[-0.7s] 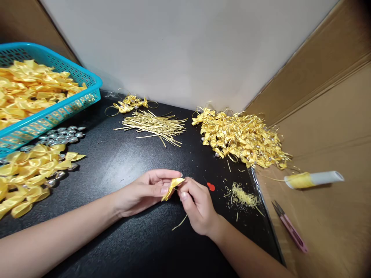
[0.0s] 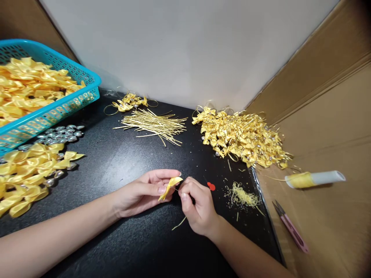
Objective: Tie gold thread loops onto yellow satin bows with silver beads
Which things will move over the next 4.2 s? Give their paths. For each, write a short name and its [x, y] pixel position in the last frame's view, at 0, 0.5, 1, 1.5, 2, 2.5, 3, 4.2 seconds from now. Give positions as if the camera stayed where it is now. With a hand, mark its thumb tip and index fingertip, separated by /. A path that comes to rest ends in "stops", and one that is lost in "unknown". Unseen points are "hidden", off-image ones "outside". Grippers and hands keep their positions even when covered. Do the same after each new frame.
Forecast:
right hand: [182, 196]/[184, 207] [182, 196]/[185, 208] [182, 196]/[185, 207] [181, 193]/[174, 204] [183, 187]/[178, 200] [184, 189]/[178, 200] stops

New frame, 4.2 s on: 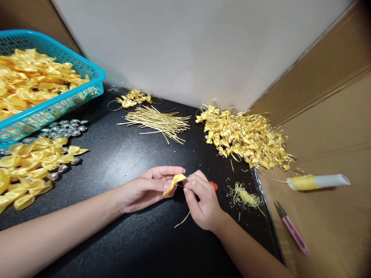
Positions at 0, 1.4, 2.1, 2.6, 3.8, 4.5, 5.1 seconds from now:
yellow satin bow: [174, 182] [175, 183] [174, 183] [175, 185] [182, 190] stops
gold thread: [185, 219] [185, 219] [185, 219] [185, 218] [187, 215] [197, 179] [227, 181]
left hand: [171, 187]/[181, 172] [171, 189]/[183, 173] [172, 189]/[182, 172] [172, 191]/[183, 175] [184, 194]/[193, 184] stops
right hand: [187, 189]/[183, 199] [187, 191]/[186, 201] [188, 191]/[186, 203] [186, 189]/[180, 200] [189, 184]/[185, 188] [215, 167]/[214, 171] [292, 165]/[291, 165]

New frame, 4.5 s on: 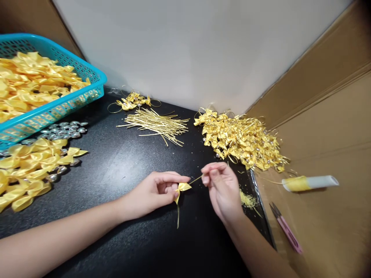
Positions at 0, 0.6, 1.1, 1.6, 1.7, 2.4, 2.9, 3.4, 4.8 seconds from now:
yellow satin bow: [180, 190] [183, 192] [162, 175] [164, 179] stops
gold thread: [195, 180] [223, 182] [180, 184] [179, 185] [178, 185] [183, 186] [181, 182] [182, 183] [186, 199]
silver bell bead: hidden hidden hidden hidden hidden [181, 186] [180, 187] [181, 194] hidden
left hand: [182, 196]/[192, 183] [183, 195]/[192, 184] [156, 174]/[170, 159] [93, 123]/[82, 137] [97, 120]/[82, 137] [184, 190]/[182, 186] [181, 192]/[179, 188] [182, 196]/[182, 192] [181, 187]/[187, 183]
right hand: [213, 168]/[211, 172] [281, 166]/[281, 166] [196, 188]/[196, 188] [186, 197]/[184, 197] [186, 198]/[185, 197] [183, 197]/[183, 195] [179, 200]/[181, 198] [174, 208]/[182, 200] [196, 195]/[191, 203]

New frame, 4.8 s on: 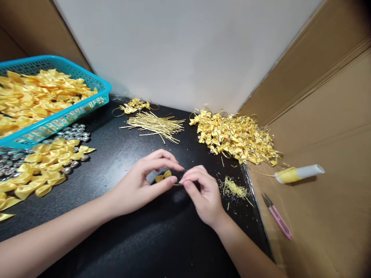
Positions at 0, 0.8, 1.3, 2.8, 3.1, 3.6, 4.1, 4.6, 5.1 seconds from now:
yellow satin bow: [163, 177] [172, 171] [181, 169] [179, 176] [179, 176] [179, 177] [178, 176] [175, 170] [177, 175]
gold thread: [178, 185] [188, 180] [179, 190] [180, 186] [179, 186] [179, 184] [178, 191] [179, 189] [181, 188]
left hand: [173, 175]/[179, 172] [173, 171]/[171, 170] [181, 172]/[178, 170] [178, 180]/[176, 182] [177, 181]/[175, 183] [174, 180]/[173, 187] [173, 180]/[171, 185] [171, 175]/[173, 171] [175, 182]/[179, 186]
right hand: [186, 181]/[181, 187] [223, 183]/[217, 195] [186, 177]/[188, 187] [182, 184]/[186, 196] [182, 184]/[187, 195] [182, 183]/[183, 192] [179, 181]/[176, 188] [183, 178]/[180, 187] [177, 179]/[176, 192]

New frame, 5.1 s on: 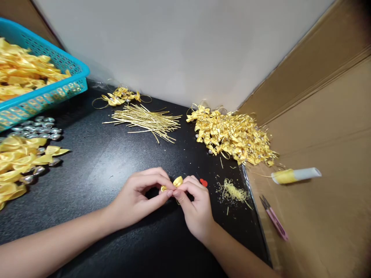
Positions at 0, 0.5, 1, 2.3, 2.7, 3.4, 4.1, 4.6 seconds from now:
yellow satin bow: [174, 184] [175, 180] [176, 183] [176, 184] [178, 185] [183, 185] [175, 177] [175, 175]
gold thread: [179, 196] [181, 195] [175, 196] hidden hidden hidden [195, 164] [193, 159]
left hand: [171, 191]/[177, 195] [170, 185]/[172, 178] [172, 186]/[173, 188] [170, 188]/[170, 195] [169, 192]/[170, 197] [171, 192]/[176, 198] [176, 182]/[177, 180] [178, 178]/[178, 180]
right hand: [174, 188]/[173, 201] [186, 189]/[188, 202] [180, 191]/[185, 204] [180, 191]/[181, 204] [178, 191]/[178, 200] [176, 185]/[175, 191] [237, 124]/[237, 127] [238, 118]/[240, 123]

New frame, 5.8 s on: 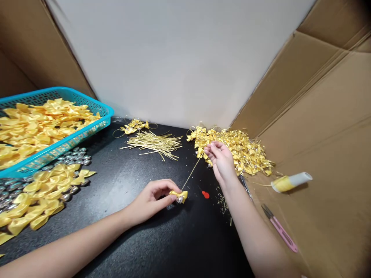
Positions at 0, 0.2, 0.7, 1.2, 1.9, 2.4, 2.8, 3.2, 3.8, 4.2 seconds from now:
yellow satin bow: [179, 195] [181, 200] [179, 215] [177, 216] [175, 217] [172, 213] [173, 215] stops
gold thread: [192, 171] [194, 173] [190, 178] [178, 175] [179, 180] stops
silver bell bead: [180, 200] [179, 203] [178, 212] [175, 216] [171, 221] [173, 219] [172, 221] [171, 224] stops
short gold strand: hidden hidden hidden hidden hidden hidden hidden hidden [154, 132] [172, 175]
left hand: [179, 196]/[180, 197] [180, 198]/[180, 200] [176, 206]/[182, 219] [172, 215]/[176, 216] [172, 220]/[177, 210] [166, 213]/[171, 215] [166, 218]/[165, 223] [156, 181]/[162, 180] [159, 124]/[159, 126] [171, 172]/[168, 178]
right hand: [209, 140]/[213, 145] [211, 139]/[215, 144] [200, 146]/[204, 147] [182, 156]/[184, 153] [179, 226]/[180, 210] [182, 214]/[177, 218] [178, 225]/[183, 232] [189, 231]/[178, 220] [195, 196]/[187, 193] [177, 181]/[173, 186]

